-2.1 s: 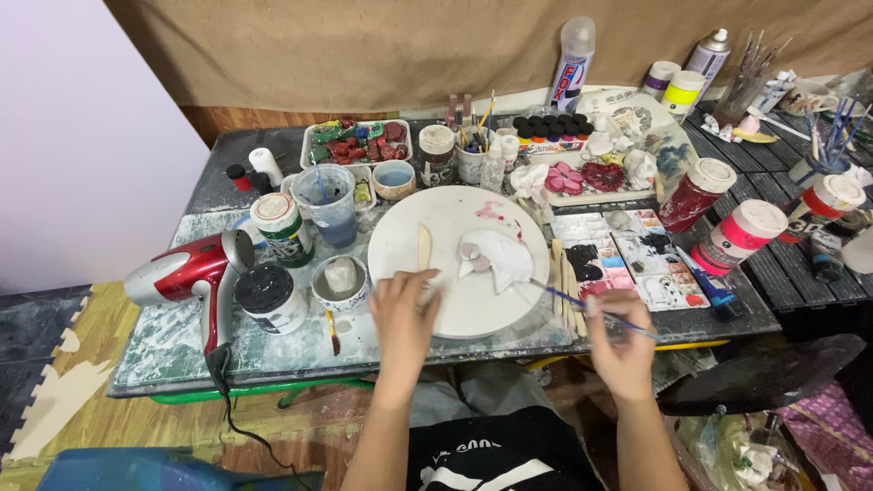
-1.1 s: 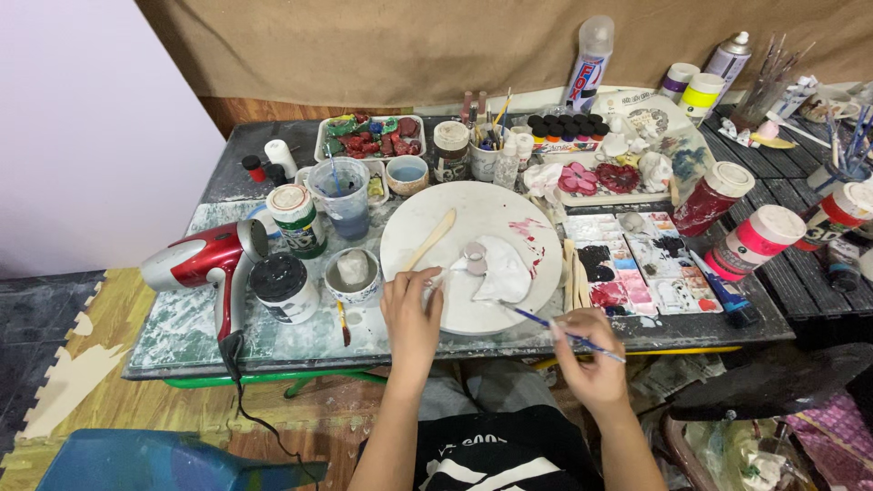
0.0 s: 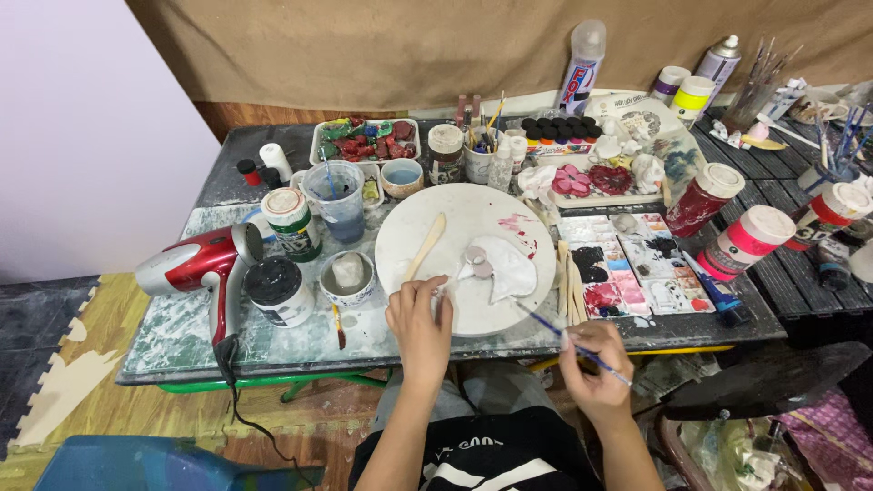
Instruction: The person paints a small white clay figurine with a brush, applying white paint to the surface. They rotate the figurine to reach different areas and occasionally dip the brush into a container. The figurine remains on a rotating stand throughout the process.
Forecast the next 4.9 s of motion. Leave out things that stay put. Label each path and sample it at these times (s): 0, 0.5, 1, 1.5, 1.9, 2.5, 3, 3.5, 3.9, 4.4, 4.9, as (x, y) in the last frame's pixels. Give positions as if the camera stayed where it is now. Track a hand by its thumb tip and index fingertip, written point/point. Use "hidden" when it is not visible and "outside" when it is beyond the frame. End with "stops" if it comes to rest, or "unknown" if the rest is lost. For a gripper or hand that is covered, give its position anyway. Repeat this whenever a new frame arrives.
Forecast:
blue paintbrush: (570, 341) (577, 332) (520, 316) (519, 310) (547, 309) (567, 272) (625, 300) (578, 305) (501, 288) (533, 292) (650, 253)
white clay figurine: (501, 267) (502, 270) (502, 270) (502, 270) (502, 270) (502, 270) (481, 279) (453, 278) stops
wooden sculpting knife: (427, 244) (428, 247) (428, 247) (428, 247) (428, 247) (428, 247) (431, 230) (445, 217) stops
left hand: (447, 301)/(442, 280) (447, 300)/(440, 279) (450, 302)/(444, 280) (450, 302)/(444, 281) (449, 303)/(442, 280) (448, 302)/(442, 279) (418, 294)/(407, 268) (396, 287)/(391, 257) (392, 292)/(387, 265) (394, 289)/(393, 269) (392, 307)/(373, 277)
right hand: (566, 338)/(581, 343) (569, 325)/(578, 325) (515, 317)/(525, 315) (517, 312)/(527, 308) (540, 307)/(550, 304) (569, 265)/(574, 271) (626, 291)/(626, 297) (582, 305)/(583, 309) (498, 287)/(503, 289) (528, 286)/(530, 291) (646, 244)/(649, 255)

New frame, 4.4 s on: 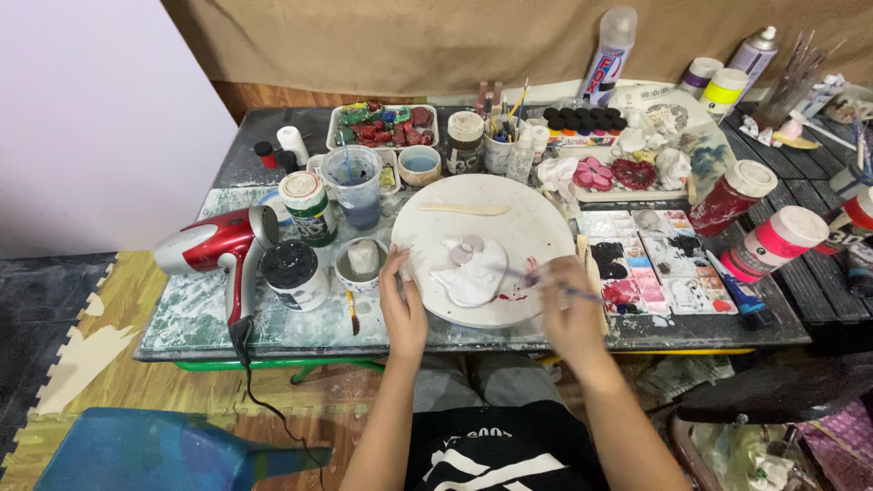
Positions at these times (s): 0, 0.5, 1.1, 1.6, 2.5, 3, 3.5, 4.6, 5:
blue paintbrush: (550, 284) (672, 249) (646, 233) (628, 275) (589, 325) (560, 347) (553, 338) (606, 341) (582, 334)
white clay figurine: (472, 270) (472, 270) (471, 265) (465, 266) (482, 273) (496, 270) (498, 268) (519, 256) (520, 257)
wooden sculpting knife: (464, 209) (464, 209) (476, 206) (475, 205) (451, 213) (443, 221) (442, 221) (441, 240) (441, 239)
left hand: (407, 276)/(406, 255) (404, 294)/(386, 263) (411, 285)/(390, 258) (411, 290)/(395, 259) (425, 301)/(410, 284) (443, 303)/(431, 284) (442, 304)/(432, 287) (495, 334)/(489, 318) (495, 334)/(490, 319)
right hand: (545, 277)/(547, 283) (668, 239)/(671, 250) (635, 228)/(640, 228) (627, 270)/(638, 270) (592, 323)/(604, 324) (553, 341)/(570, 344) (546, 336)/(557, 335) (597, 333)/(609, 337) (589, 336)/(597, 340)

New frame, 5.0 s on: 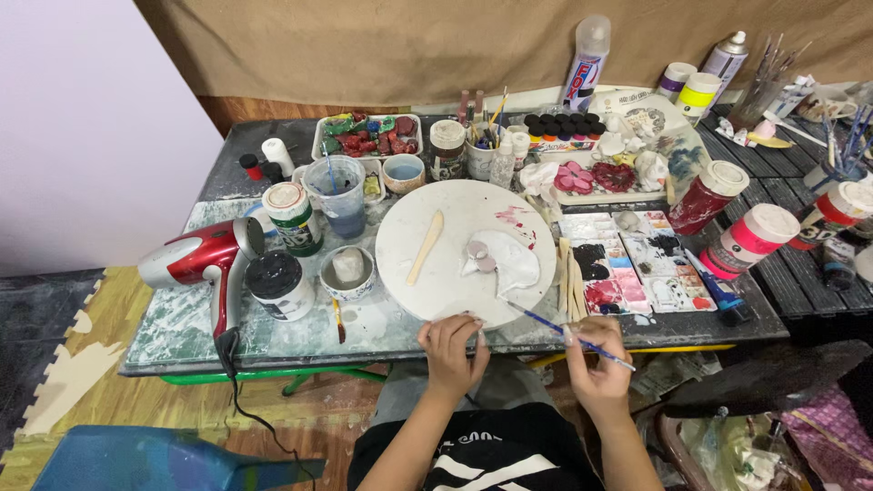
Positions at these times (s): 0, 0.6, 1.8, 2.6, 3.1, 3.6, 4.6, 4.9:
blue paintbrush: (566, 334) (614, 335) (585, 325) (588, 347) (621, 301) (585, 296) (600, 258) (597, 251)
left hand: (482, 338)/(476, 323) (477, 336)/(470, 321) (458, 322)/(454, 307) stops
right hand: (572, 336)/(581, 340) (601, 327)/(611, 330) (595, 322)/(601, 328) (582, 333)/(585, 344) (622, 289)/(626, 299) (583, 292)/(586, 297) (601, 248)/(605, 260) (597, 241)/(602, 252)

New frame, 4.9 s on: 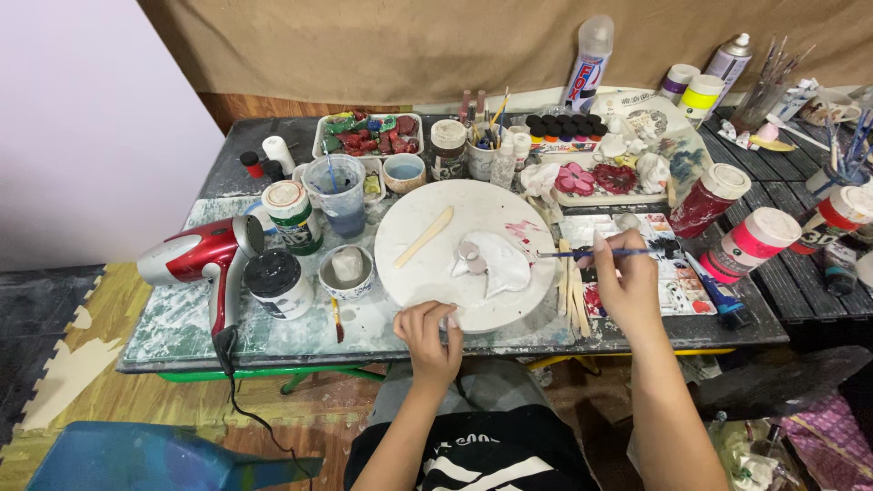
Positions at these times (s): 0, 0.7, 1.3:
blue paintbrush: (597, 252) (581, 304) (585, 308)
right hand: (598, 243)/(603, 254) (585, 301)/(593, 305) (588, 306)/(594, 309)

